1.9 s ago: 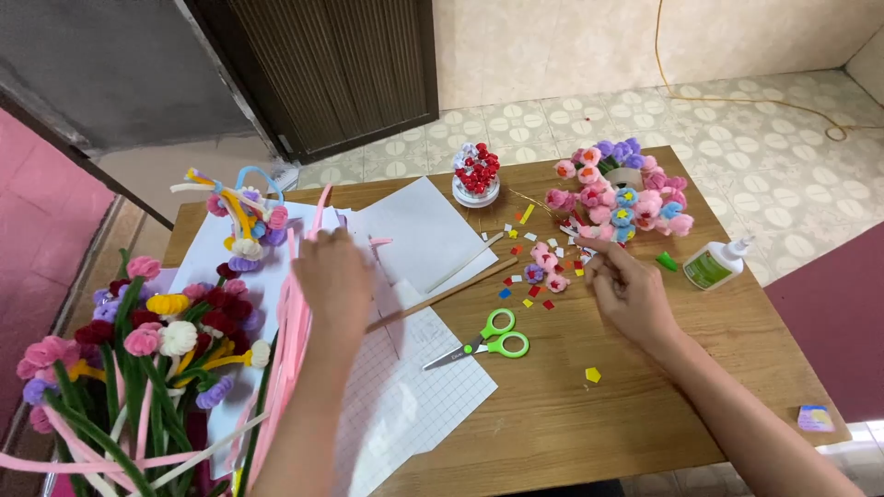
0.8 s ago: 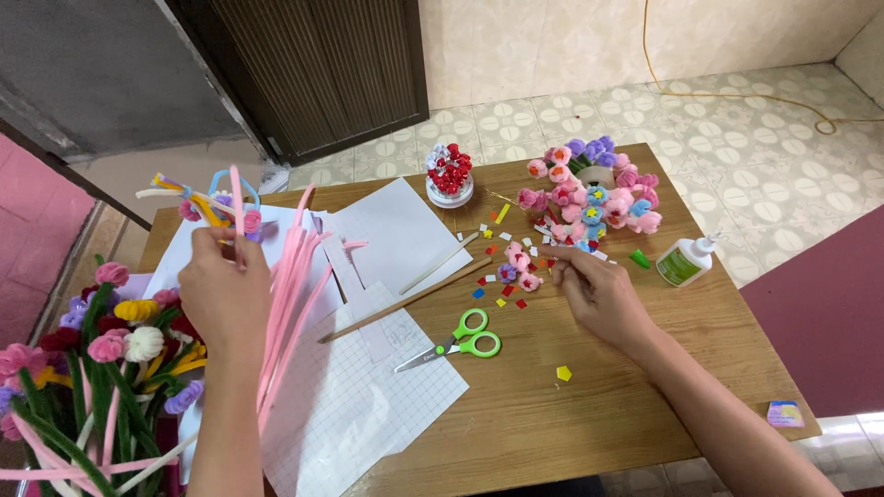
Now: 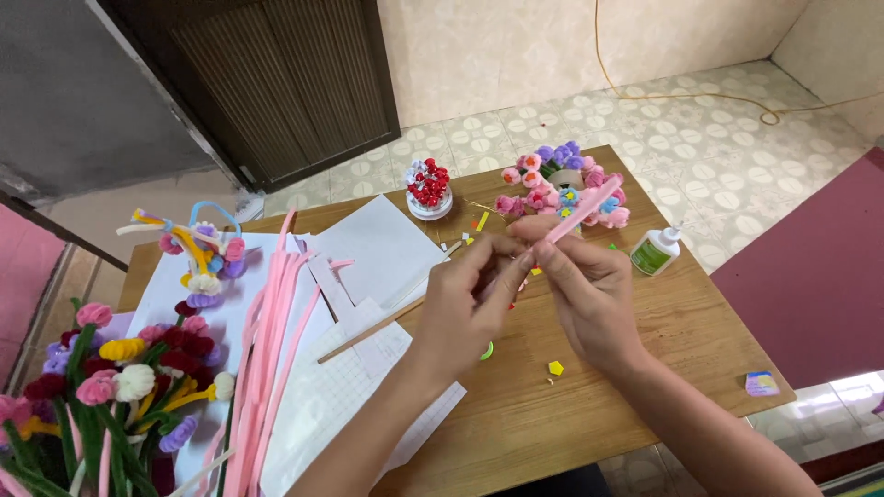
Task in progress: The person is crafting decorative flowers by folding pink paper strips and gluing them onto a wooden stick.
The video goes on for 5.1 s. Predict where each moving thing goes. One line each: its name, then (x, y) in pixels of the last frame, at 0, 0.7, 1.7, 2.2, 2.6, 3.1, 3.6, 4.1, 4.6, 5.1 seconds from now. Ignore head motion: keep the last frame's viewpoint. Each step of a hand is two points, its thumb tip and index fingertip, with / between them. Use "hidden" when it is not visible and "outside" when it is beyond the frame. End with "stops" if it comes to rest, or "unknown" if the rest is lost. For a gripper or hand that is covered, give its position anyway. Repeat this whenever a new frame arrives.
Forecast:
pink pipe cleaner: hidden (654, 194) (413, 215) (465, 308) (459, 315) (451, 308) (467, 287) stops
wooden stick: (389, 319) (413, 285) (398, 248) (385, 296) (363, 304) (293, 301) stops
thin white stem: (418, 275) (418, 275) (418, 275) (418, 275) (418, 275) (418, 275) (403, 240) (410, 232) (401, 246) (436, 256)
pink flower with red center: (496, 255) (496, 255) (496, 255) (496, 255) (496, 255) (496, 255) (496, 255) (496, 255) (489, 249) (481, 242)
left hand: (530, 260)/(532, 260) (423, 277)/(416, 282) (392, 247)/(406, 257) (410, 286)/(404, 300) (402, 287)/(390, 294) (311, 279)/(307, 279) (382, 281)/(399, 243) (398, 260)/(406, 248) (405, 257)/(428, 252) (446, 280)/(455, 271)
right hand: (546, 242)/(523, 223) (687, 156)/(667, 148) (530, 222)/(523, 252) (510, 264)/(505, 255) (460, 320)/(462, 313) (468, 324)/(465, 315) (498, 257)/(496, 258) (511, 264)/(491, 255) (499, 270)/(492, 264) (482, 251)/(480, 230)

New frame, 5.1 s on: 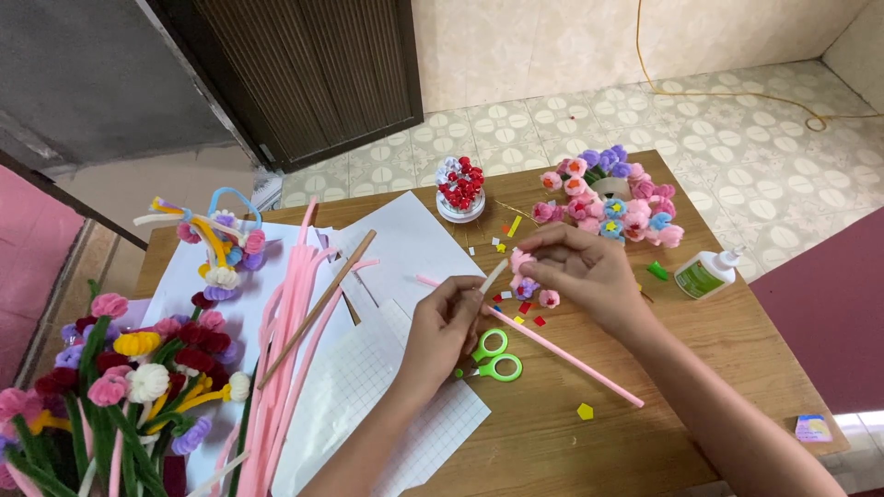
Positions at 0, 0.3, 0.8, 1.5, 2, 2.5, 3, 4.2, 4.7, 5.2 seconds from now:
thin white stem: (483, 287) (477, 317) (468, 325) (476, 311) (493, 314) (447, 361) (449, 344) (498, 337) (488, 304) (512, 285)
pink flower with red center: (522, 260) (501, 283) (495, 291) (510, 310) (520, 324) (495, 299) (498, 291) (519, 280) (512, 301) (504, 324)
left hand: (479, 296)/(488, 286) (488, 308)/(499, 300) (501, 318)/(500, 315) (491, 313)/(490, 312) (502, 322)/(504, 321) (491, 311)/(496, 312) (488, 304)/(490, 305) (484, 300)/(496, 261) (503, 309)/(498, 304) (499, 305)/(495, 301)
right hand: (523, 271)/(522, 246) (500, 291)/(495, 268) (497, 301)/(494, 281) (500, 312)/(498, 304) (511, 302)/(504, 322) (499, 304)/(495, 296) (503, 297)/(503, 295) (507, 298)/(505, 288) (511, 302)/(504, 304) (506, 303)/(505, 306)

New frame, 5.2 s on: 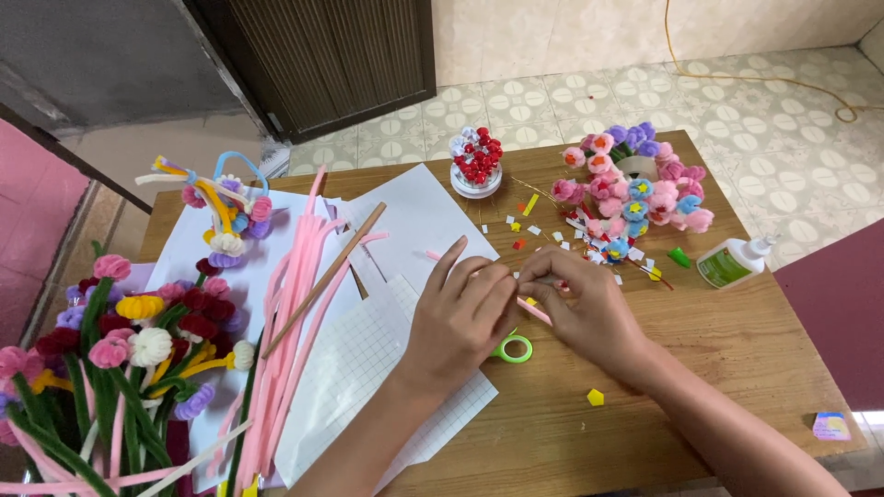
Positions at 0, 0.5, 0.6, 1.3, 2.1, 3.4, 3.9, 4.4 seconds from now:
thin white stem: (546, 264) (578, 243) (573, 248) (540, 280) (543, 320) (476, 311) (481, 313) (472, 335)
pink flower with red center: (520, 306) (511, 331) (504, 319) (490, 272) (508, 278) (504, 243) (529, 255) (530, 273)
left hand: (516, 285)/(512, 281) (513, 318)/(521, 314) (507, 313)/(515, 306) (500, 290)/(494, 257) (515, 298)/(513, 291) (486, 274)/(488, 260) (500, 272)/(504, 268) (505, 288)/(511, 293)
right hand: (522, 283)/(521, 287) (514, 304)/(514, 309) (516, 297)/(511, 299) (522, 275)/(518, 276) (518, 299)/(513, 323) (533, 266)/(528, 254) (508, 274)/(512, 266) (509, 292)/(511, 285)

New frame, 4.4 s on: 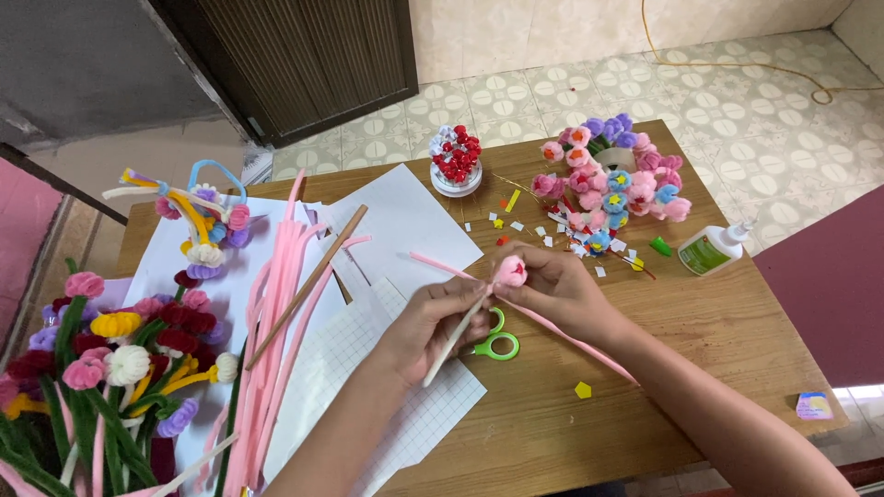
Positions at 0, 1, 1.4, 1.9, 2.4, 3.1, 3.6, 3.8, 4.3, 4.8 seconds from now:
thin white stem: (456, 335) (461, 327) (480, 285) (468, 296) (482, 295) (465, 325) (484, 326) (472, 330) (445, 295) (465, 302)
pink flower with red center: (511, 271) (503, 252) (504, 250) (507, 248) (496, 248) (503, 247) (528, 255) (519, 257) (431, 219) (477, 230)
pink flower with red center: hidden hidden (506, 274) (508, 276) (501, 273) (481, 263) (501, 259) (492, 257) (433, 229) (460, 239)
purple flower: hidden hidden hidden hidden hidden hidden hidden hidden (509, 276) (501, 258)
left hand: (488, 287)/(494, 291) (486, 293)/(493, 289) (485, 287)/(489, 287) (491, 292)/(485, 278) (481, 286)/(483, 283) (478, 278)/(488, 280) (495, 288)/(499, 273) (494, 287)/(497, 280) (442, 257)/(448, 244) (469, 275)/(468, 259)
right hand: (491, 291)/(492, 284) (497, 283)/(498, 281) (490, 293)/(498, 275) (496, 281)/(495, 271) (493, 285)/(494, 272) (486, 288)/(488, 257) (501, 273)/(498, 273) (496, 279)/(497, 268) (510, 278)/(500, 267) (498, 269)/(506, 247)

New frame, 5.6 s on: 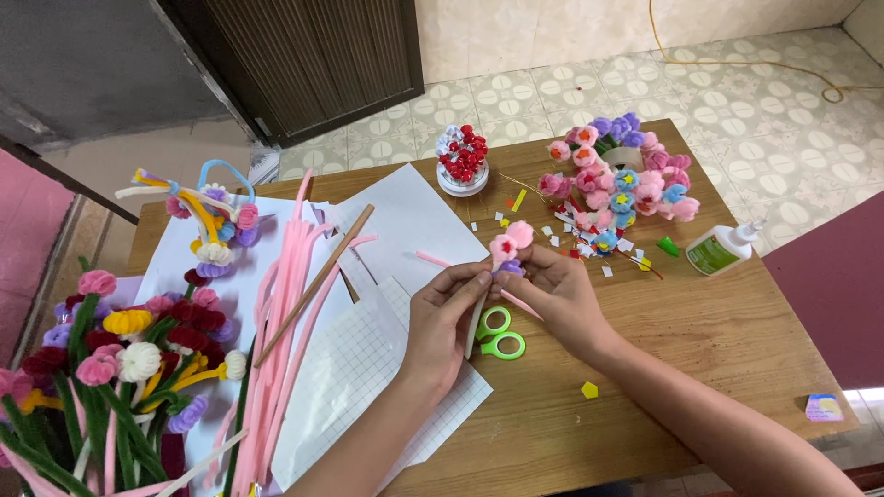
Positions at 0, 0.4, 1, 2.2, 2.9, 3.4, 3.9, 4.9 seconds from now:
thin white stem: (475, 318) (495, 281) (488, 308) (492, 285) (486, 295) (486, 318) (472, 298) (461, 294)
pink flower with red center: (519, 235) (532, 244) (516, 253) (492, 227) (490, 241) (502, 228) (461, 206) (517, 218)
pink flower with red center: (504, 247) (507, 254) (498, 246) (504, 239) (510, 253) (506, 250) (457, 224) (497, 223)
purple flower: (510, 269) (520, 266) (508, 275) (510, 268) (504, 277) (498, 276) (450, 251) (471, 238)
pink flower with red center: hidden hidden hidden hidden hidden hidden (553, 274) (517, 254)
left hand: (487, 276)/(489, 265) (499, 282)/(497, 274) (492, 285)/(500, 283) (496, 288)/(493, 277) (492, 287)/(488, 277) (495, 288)/(499, 280) (461, 263)/(465, 257) (462, 264)/(468, 254)
right hand: (491, 277)/(493, 261) (498, 271)/(497, 263) (492, 290)/(492, 270) (497, 292)/(496, 273) (485, 301)/(495, 278) (489, 305)/(492, 270) (563, 220)/(536, 220) (519, 275)/(508, 245)

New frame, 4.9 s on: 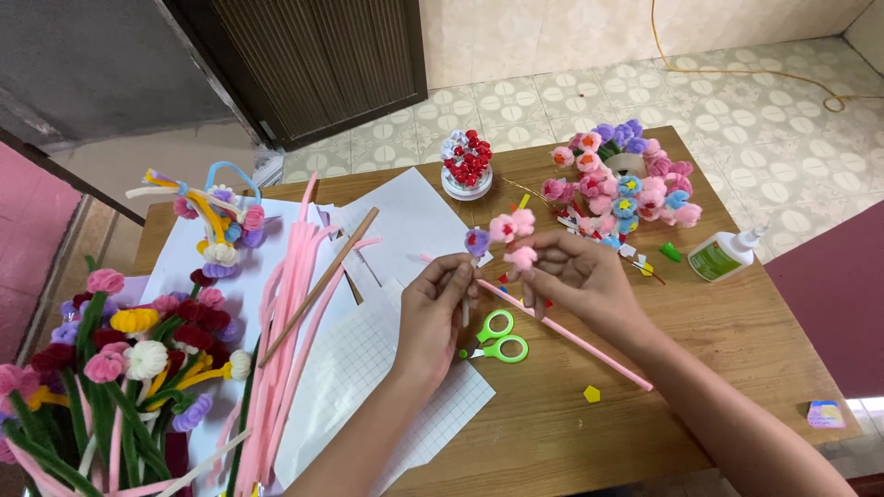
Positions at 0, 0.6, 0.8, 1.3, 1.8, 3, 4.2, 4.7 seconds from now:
thin white stem: (466, 297) (471, 307) (473, 304) (486, 292) (487, 333) (494, 292) (474, 328) (507, 298)
pink flower with red center: (522, 222) (519, 216) (531, 221) (532, 226) (525, 259) (533, 253) (455, 243) (462, 245)
pink flower with red center: (503, 228) (510, 227) (519, 232) (521, 242) (504, 253) (519, 244) (478, 239) (484, 250)
purple flower: (477, 242) (493, 242) (494, 246) (499, 257) (497, 275) (503, 256) (497, 257) (500, 270)
pink flower with red center: (522, 258) (501, 268) (500, 271) (502, 275) (514, 285) (512, 276) (510, 282) (520, 278)
left hand: (467, 268)/(473, 258) (482, 270)/(487, 265) (479, 271)/(484, 265) (485, 270)/(485, 264) (503, 299)/(506, 305) (495, 288)/(497, 284) (493, 292)/(501, 295) (468, 257)/(474, 246)
right hand: (524, 279)/(513, 249) (508, 285)/(495, 266) (502, 288)/(497, 267) (495, 288)/(494, 263) (503, 306)/(491, 287) (508, 289)/(503, 273) (505, 295)/(499, 288) (505, 294)/(501, 276)

